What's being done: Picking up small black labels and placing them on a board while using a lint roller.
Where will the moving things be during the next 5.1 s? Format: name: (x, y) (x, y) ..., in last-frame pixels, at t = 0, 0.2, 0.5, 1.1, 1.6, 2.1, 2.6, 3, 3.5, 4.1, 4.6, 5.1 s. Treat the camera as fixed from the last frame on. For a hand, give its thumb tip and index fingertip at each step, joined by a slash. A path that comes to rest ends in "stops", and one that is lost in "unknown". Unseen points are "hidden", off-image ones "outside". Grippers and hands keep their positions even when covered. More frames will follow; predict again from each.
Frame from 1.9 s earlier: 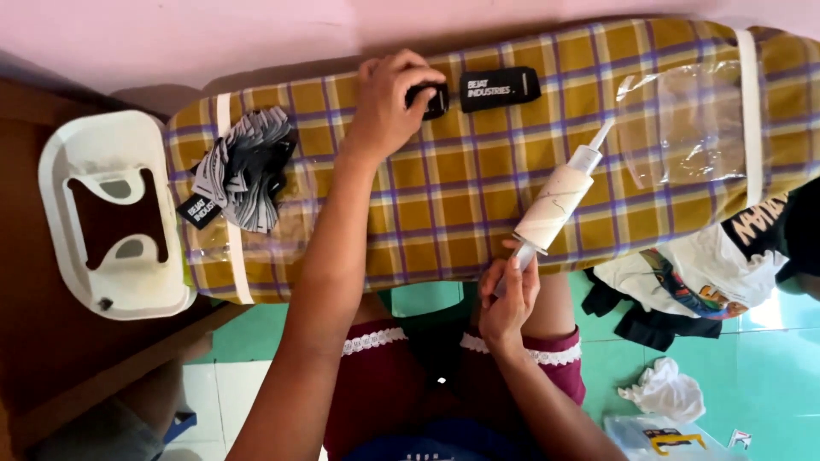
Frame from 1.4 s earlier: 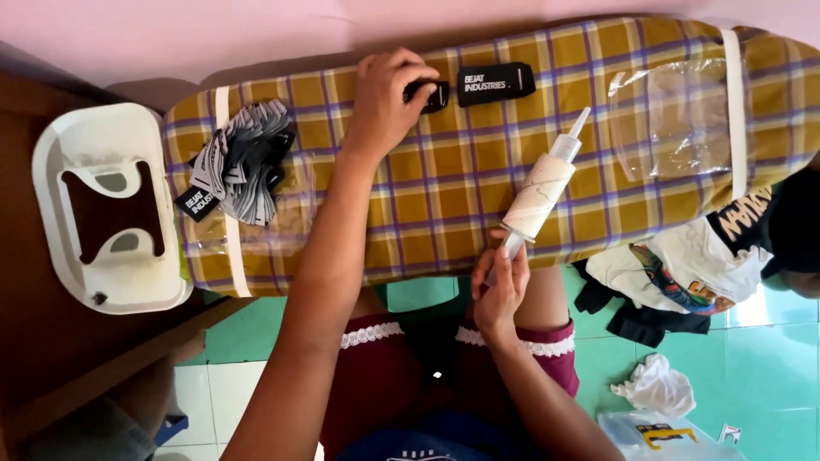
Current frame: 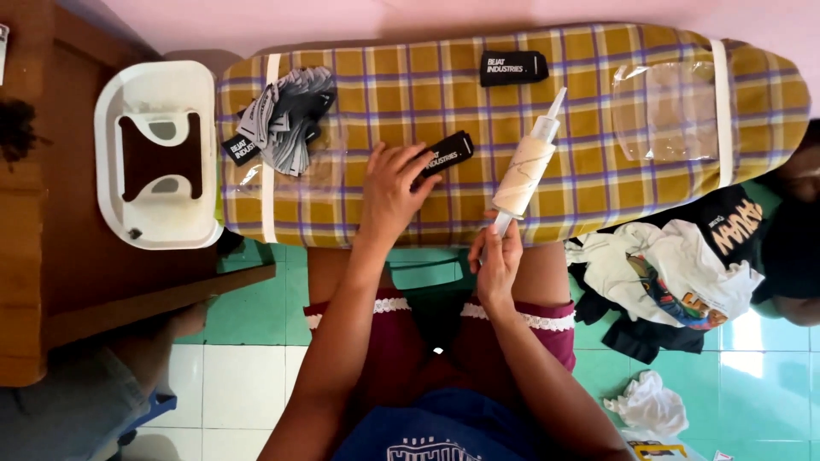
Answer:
lint roller: (524, 175) (515, 176) (485, 175) (476, 146) (553, 128) (553, 131) (559, 129) (556, 131) (542, 132) (538, 133) (532, 135) (542, 139)
small stack of black labels: (443, 154) (446, 154) (441, 152) (435, 158) (445, 154) (444, 149) (452, 99) (447, 79) stops
black label with pale grey back: hidden hidden hidden hidden hidden hidden hidden hidden hidden (263, 109) (261, 109) (454, 169)
left hand: (442, 177)/(434, 155) (440, 174)/(434, 156) (442, 174)/(427, 149) (433, 168)/(427, 161) (466, 166)/(445, 135) (467, 150)/(454, 127) (467, 104)/(466, 88) (417, 113)/(413, 98) (260, 106)/(244, 84) (277, 121)/(273, 113) (276, 115)/(272, 111) (492, 226)/(482, 163)
right hand: (497, 225)/(486, 214) (491, 227)/(479, 218) (483, 230)/(471, 227) (494, 190)/(510, 194) (537, 178)/(533, 196) (542, 180)/(531, 199) (549, 180)/(532, 187) (543, 185)/(532, 190) (534, 184)/(529, 189) (532, 181)/(529, 196) (529, 185)/(524, 190) (534, 189)/(522, 191)

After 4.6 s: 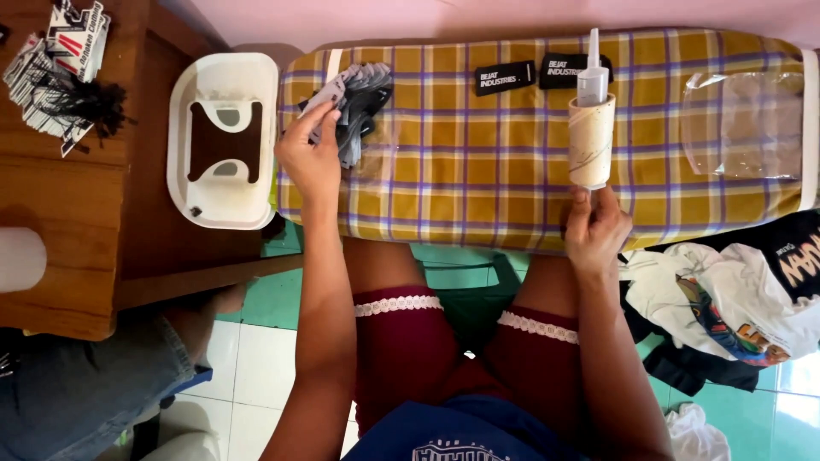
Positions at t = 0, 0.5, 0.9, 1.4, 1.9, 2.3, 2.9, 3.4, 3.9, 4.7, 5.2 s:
lint roller: (591, 141) (602, 145) (591, 140) (489, 209) (554, 199) (492, 205) (543, 194) (493, 205) (521, 204) (500, 217) (548, 219)
black label with pale grey back: (323, 100) (506, 170) (502, 183) (505, 192) (491, 193) (502, 190) (485, 193) (507, 205) (489, 204) (508, 207) (489, 206)
left hand: (336, 107)/(333, 103) (541, 231)/(537, 166) (510, 234)/(487, 184) (458, 227)/(471, 194) (451, 213)/(468, 191) (464, 216)/(473, 201) (452, 210)/(467, 196) (460, 225)/(470, 214) (468, 233)/(474, 211) (468, 221)/(470, 217) (470, 219)/(474, 212)
right hand: (582, 192)/(576, 197) (588, 197)/(574, 198) (593, 200)/(575, 193) (500, 256)/(479, 257) (566, 251)/(544, 251) (507, 251)/(491, 252) (557, 241)/(535, 243) (494, 253)/(481, 251) (523, 246)/(516, 257) (498, 255)/(491, 269) (540, 255)/(533, 267)

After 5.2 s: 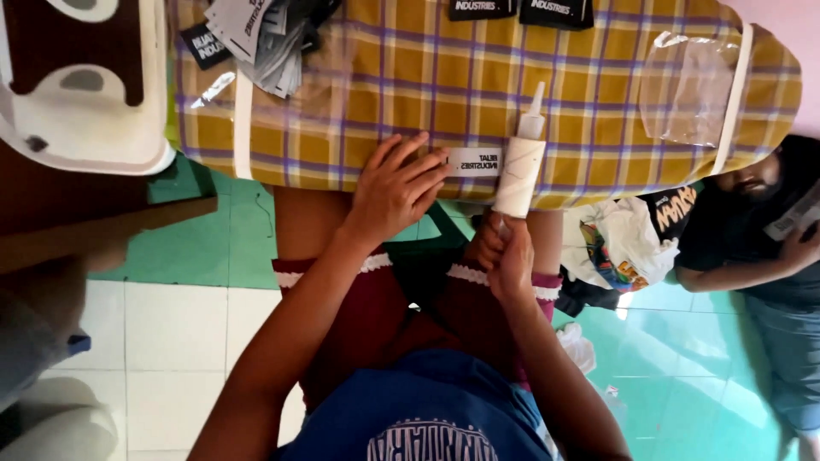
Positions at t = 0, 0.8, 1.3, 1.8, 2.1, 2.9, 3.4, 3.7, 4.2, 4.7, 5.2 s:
lint roller: (519, 177) (535, 173) (466, 174) (546, 182) (502, 179) (535, 176) (469, 175) (525, 171) (466, 173) (529, 175) (475, 173)
black label with pale grey back: (470, 163) (476, 165) (489, 168) (471, 167) (466, 167) (472, 167) (494, 166) (473, 166) (493, 166) (476, 167) (498, 167)
right hand: (508, 215)/(499, 227) (527, 214)/(515, 226) (459, 221)/(450, 235) (522, 223)/(505, 222) (493, 231)/(474, 222) (533, 224)/(509, 224) (478, 222)/(461, 220) (528, 217)/(506, 216) (466, 222)/(457, 220) (525, 222)/(517, 224) (484, 224)/(476, 230)

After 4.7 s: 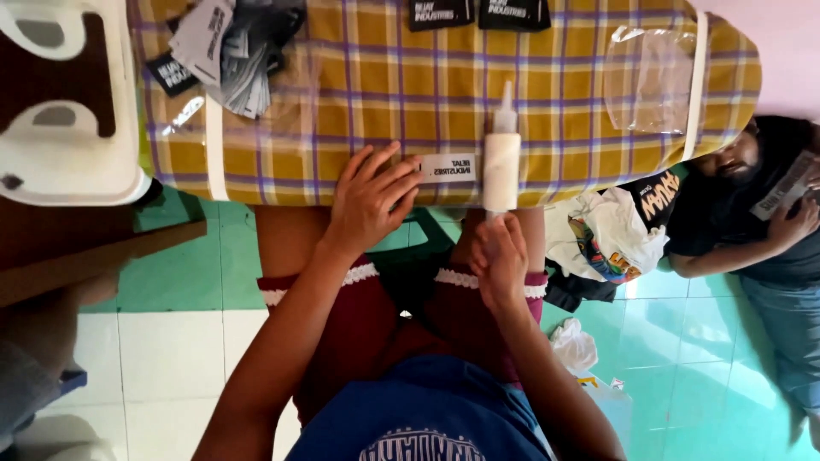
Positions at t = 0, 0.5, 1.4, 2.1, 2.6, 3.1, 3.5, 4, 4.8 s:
lint roller: (501, 172) (447, 174) (530, 171) (507, 176) (479, 180) (457, 169) (510, 168) (453, 170) (443, 181)
black label with pale grey back: (445, 168) (467, 166) (449, 157) (447, 165) (439, 163) (429, 170) (445, 164) (433, 168) (471, 163)
left hand: (424, 183)/(421, 174) (418, 184)/(422, 175) (423, 152)/(426, 112) (414, 187)/(433, 173) (411, 184)/(427, 173) (410, 181)/(417, 177) (408, 182)/(430, 175) (406, 178)/(428, 173) (420, 185)/(426, 183)
right hand: (501, 219)/(493, 221) (460, 224)/(453, 230) (532, 216)/(524, 191) (508, 224)/(501, 211) (484, 224)/(477, 231) (467, 220)/(461, 226) (510, 214)/(503, 223) (468, 220)/(460, 228) (452, 224)/(440, 228)

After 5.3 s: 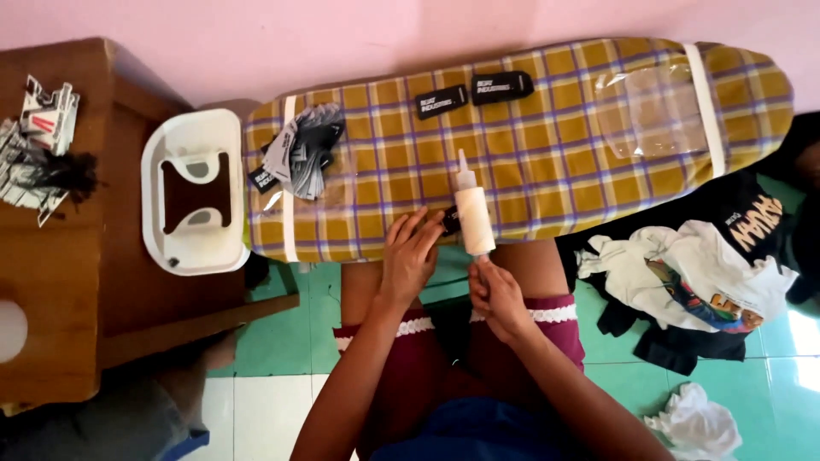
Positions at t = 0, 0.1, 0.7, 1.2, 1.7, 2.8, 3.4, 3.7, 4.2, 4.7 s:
lint roller: (474, 220) (489, 217) (476, 222) (465, 214) (555, 209) (541, 196) (544, 200) (548, 197) (617, 120) (618, 124)
black label with pale grey back: (452, 219) (460, 216) (453, 220) (479, 204) (467, 210) (476, 220) (449, 205) (443, 203) (446, 199) (453, 109)
left hand: (431, 233)/(443, 227) (431, 235)/(444, 226) (434, 243)/(447, 228) (434, 236)/(447, 226) (447, 247)/(449, 227) (478, 204)/(478, 196) (447, 194)/(440, 193) (442, 194)/(432, 192) (440, 192)/(435, 191) (458, 107)/(459, 97)
right hand: (484, 257)/(472, 274) (498, 252)/(483, 269) (483, 259)/(471, 271) (478, 255)/(465, 272) (548, 247)/(527, 262) (538, 234)/(518, 244) (537, 239)/(517, 247) (537, 237)/(517, 243) (581, 164)/(560, 164) (581, 166)/(557, 163)

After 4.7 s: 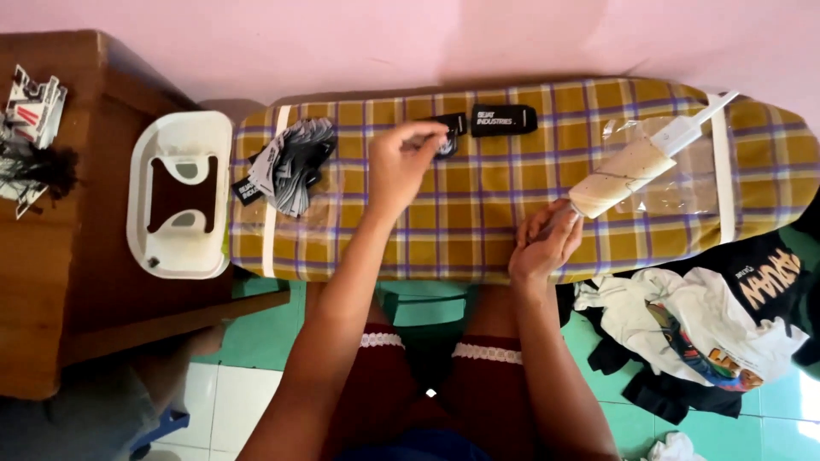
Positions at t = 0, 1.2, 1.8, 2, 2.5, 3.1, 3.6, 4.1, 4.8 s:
lint roller: (621, 177) (606, 165) (601, 163) (592, 161) (569, 153) (566, 161) (494, 170) (426, 211) (448, 211)
small stack of black labels: (442, 125) (442, 125) (442, 125) (442, 125) (442, 125) (440, 138) (446, 221) (438, 225) (427, 231)
left hand: (448, 141)/(449, 132) (373, 166)/(378, 161) (291, 166)/(263, 146) (298, 167)/(274, 146) (378, 170)/(380, 163) (433, 140)/(427, 144) (427, 229)/(438, 224) (416, 226)/(427, 232) (421, 229)/(423, 213)
right hand: (575, 215)/(551, 208) (567, 204)/(545, 202) (564, 204)/(541, 202) (558, 204)/(536, 203) (542, 199)/(521, 200) (537, 205)/(519, 207) (439, 227)/(472, 204) (430, 240)/(436, 210) (446, 238)/(455, 227)

